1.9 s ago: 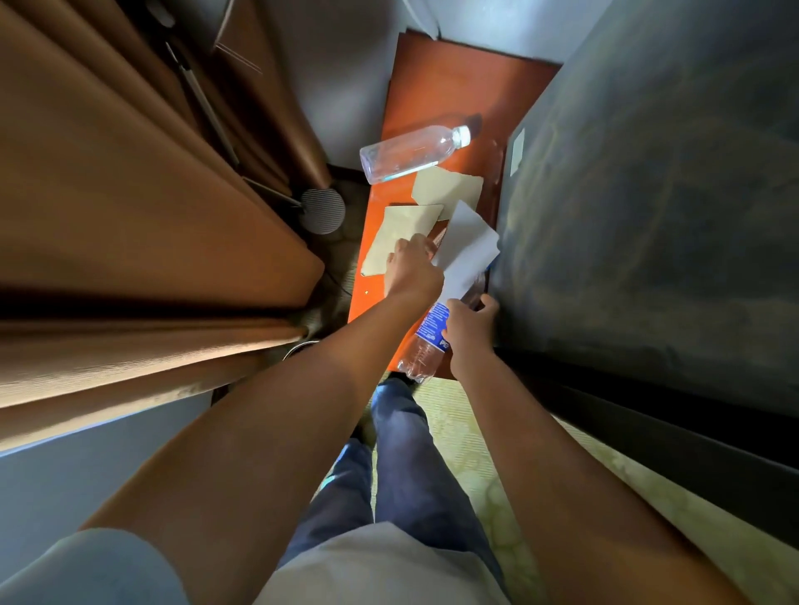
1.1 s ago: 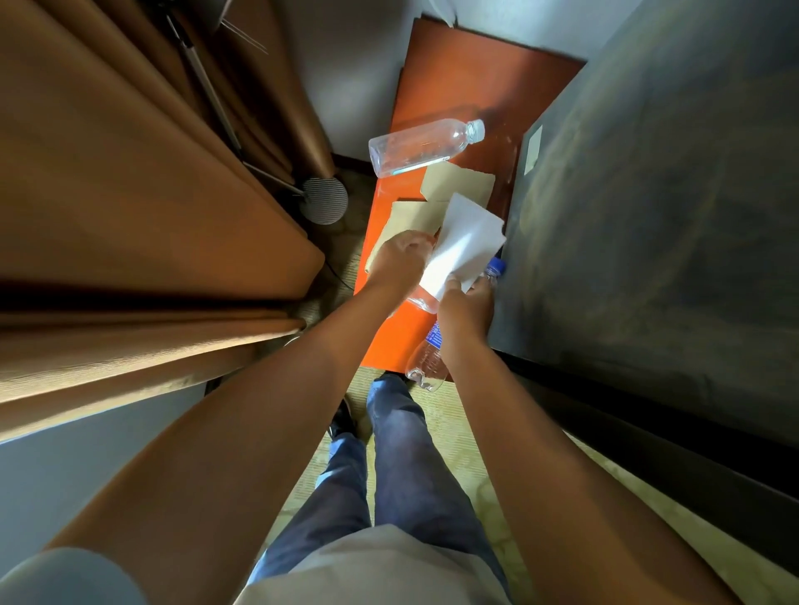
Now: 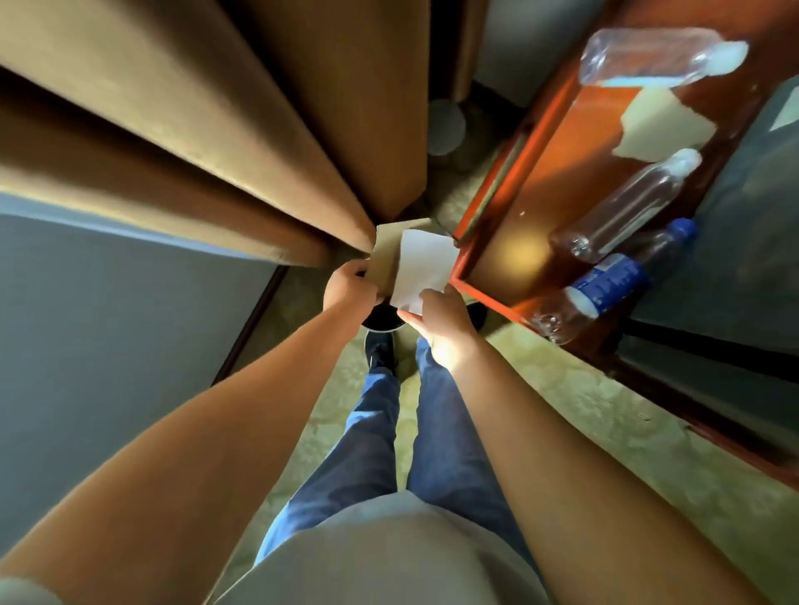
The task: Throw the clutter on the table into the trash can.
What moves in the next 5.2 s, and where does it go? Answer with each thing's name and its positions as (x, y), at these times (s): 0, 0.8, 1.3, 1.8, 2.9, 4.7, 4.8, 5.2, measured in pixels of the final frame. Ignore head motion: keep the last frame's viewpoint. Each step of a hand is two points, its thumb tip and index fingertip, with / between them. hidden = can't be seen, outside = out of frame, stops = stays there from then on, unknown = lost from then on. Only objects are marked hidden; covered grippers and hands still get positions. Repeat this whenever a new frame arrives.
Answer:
white paper sheet: (423, 267) (392, 281) (377, 288) stops
rectangular tan cardboard piece: (390, 251) (377, 308) (399, 295) (399, 295) (399, 295) hidden hidden hidden
blue-label Pepsi bottle: (609, 282) (609, 282) (609, 282) (623, 287) (472, 354) hidden hidden hidden
left hand: (369, 291)/(377, 266) (357, 324)/(357, 316) (386, 315)/(387, 315) (554, 309)/(542, 291) (430, 366)/(440, 364) unknown
right hand: (421, 299)/(430, 288) (386, 326)/(383, 328) (409, 323)/(402, 325) (542, 328)/(545, 335) (420, 388)/(429, 385) (439, 303)/(437, 302) (473, 290)/(474, 289) (601, 240)/(614, 261)

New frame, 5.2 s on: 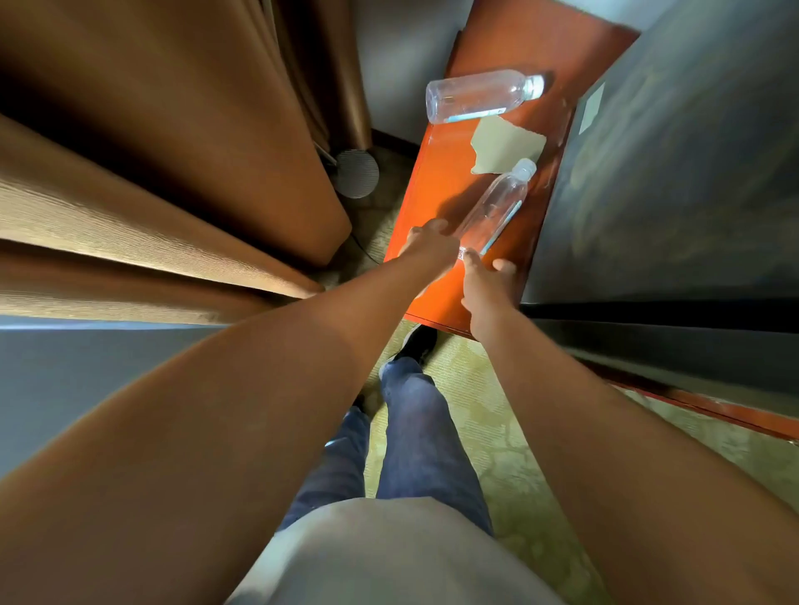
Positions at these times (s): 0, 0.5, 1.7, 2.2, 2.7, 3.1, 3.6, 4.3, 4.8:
jagged beige cardboard scrap: (504, 145) (504, 145) (504, 145) (504, 145) (504, 145) (504, 145) (492, 143) (396, 231) (319, 357)
clear white-capped bottle: (493, 212) (471, 228) (343, 367) (315, 319) stops
wider clear white-capped bottle: (482, 96) (482, 96) (482, 96) (482, 96) (482, 96) (482, 96) (488, 98) (386, 187) (311, 335)
left hand: (453, 239)/(450, 219) (439, 241)/(436, 254) (314, 391)/(323, 396) (305, 382)/(308, 372) (362, 272)/(375, 275) (437, 170)/(437, 141) (465, 117)/(466, 68) (371, 214)/(352, 195) (306, 341)/(289, 354)
right hand: (471, 245)/(493, 260) (444, 269)/(457, 268) (319, 392)/(330, 400) (323, 386)/(320, 389) (360, 299)/(365, 293) (445, 216)/(459, 204) (484, 158)/(527, 115) (405, 233)/(424, 219) (339, 352)/(336, 355)

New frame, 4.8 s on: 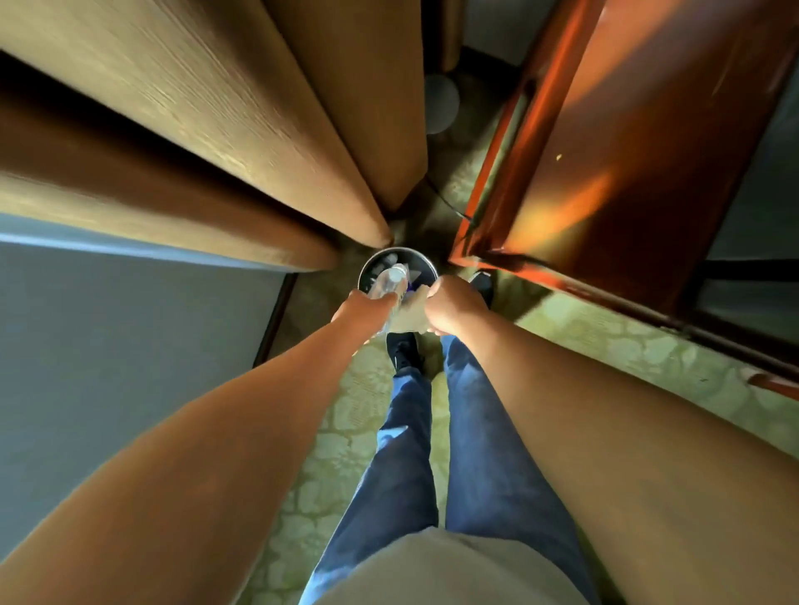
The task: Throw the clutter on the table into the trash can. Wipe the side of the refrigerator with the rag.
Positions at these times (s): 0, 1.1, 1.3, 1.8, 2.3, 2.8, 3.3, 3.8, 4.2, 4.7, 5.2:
jagged beige cardboard scrap: (412, 312) (402, 286) (401, 282) hidden hidden hidden hidden hidden hidden hidden hidden
left hand: (398, 291)/(372, 305) (379, 318)/(369, 323) (385, 318)/(377, 318) (427, 310)/(418, 315) outside unknown
right hand: (436, 307)/(431, 310) (421, 324)/(415, 320) (422, 329)/(418, 328) (457, 315)/(455, 317) outside/(796, 150) unknown

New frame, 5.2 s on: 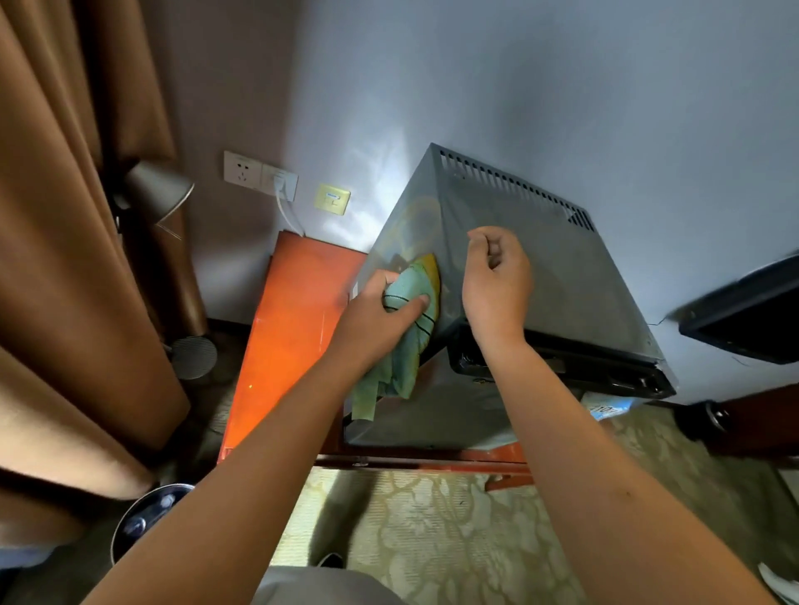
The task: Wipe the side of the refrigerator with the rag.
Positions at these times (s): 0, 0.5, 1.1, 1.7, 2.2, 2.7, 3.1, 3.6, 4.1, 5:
green rag: (402, 332) (423, 327) (414, 322) (405, 327) (396, 335) (400, 318) (420, 292) (424, 276) (424, 270) (390, 291)
left hand: (427, 297)/(411, 290) (446, 301)/(420, 289) (435, 287)/(415, 285) (422, 289)/(405, 289) (412, 294)/(396, 297) (412, 276)/(399, 276) (436, 252)/(421, 252) (440, 233)/(427, 238) (448, 231)/(436, 232) (412, 249)/(403, 253)
right hand: (482, 237)/(469, 235) (516, 229)/(474, 249) (509, 233)/(469, 259) (522, 234)/(484, 260) (477, 238)/(472, 270) (479, 229)/(459, 267) (478, 232)/(457, 260) (475, 237)/(460, 266) (476, 279)/(462, 244) (440, 233)/(434, 224)

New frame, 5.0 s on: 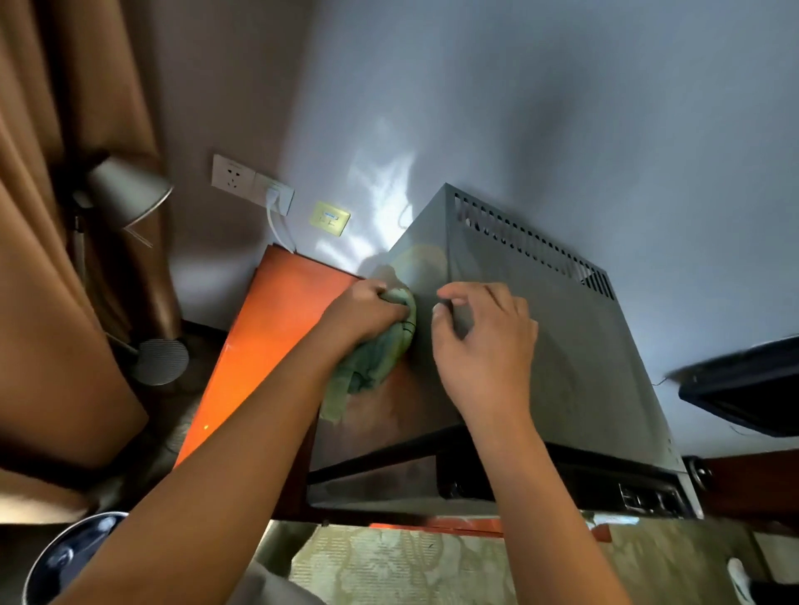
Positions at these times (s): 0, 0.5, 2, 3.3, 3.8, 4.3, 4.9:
green rag: (377, 346) (384, 331) (397, 286) (376, 284) (374, 281) (387, 249) (377, 285)
left hand: (408, 308)/(397, 307) (420, 290)/(402, 293) (432, 243)/(416, 258) (407, 228)/(407, 238) (403, 227)/(402, 234) (413, 210)/(410, 218) (395, 253)/(391, 259)
right hand: (444, 307)/(438, 295) (466, 289)/(458, 279) (421, 262)/(434, 236) (393, 249)/(402, 217) (388, 236)/(397, 202) (390, 241)/(402, 191) (355, 299)/(364, 270)

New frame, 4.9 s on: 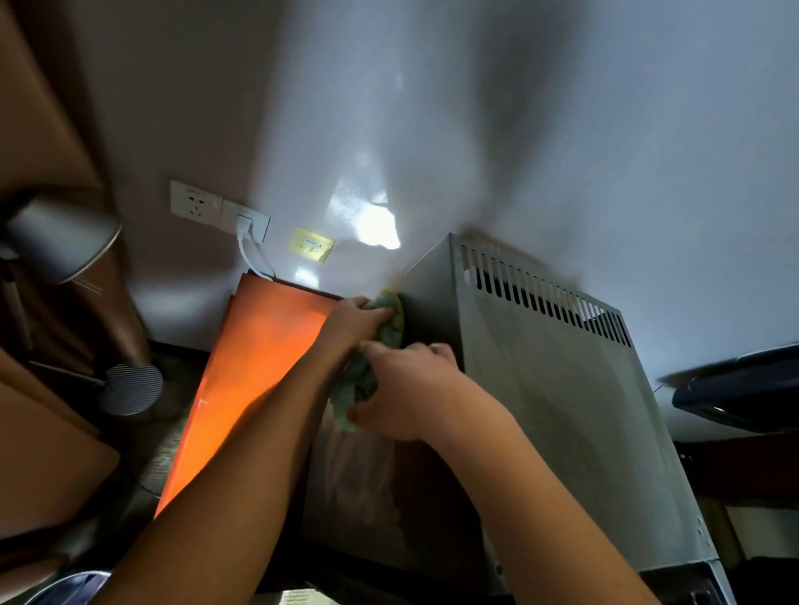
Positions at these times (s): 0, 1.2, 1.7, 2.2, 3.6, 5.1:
green rag: (372, 348) (365, 345) (356, 359) (354, 371) (361, 425) (359, 469)
left hand: (392, 311)/(387, 315) (379, 296)/(383, 306) (378, 321)/(374, 320) (373, 337)/(367, 336) (374, 387)/(373, 370) (383, 427)/(380, 415)
right hand: (349, 399)/(358, 349) (383, 283)/(385, 294) (400, 237)/(391, 251) (396, 253)/(389, 262) (396, 295)/(382, 289) (461, 349)/(468, 350)

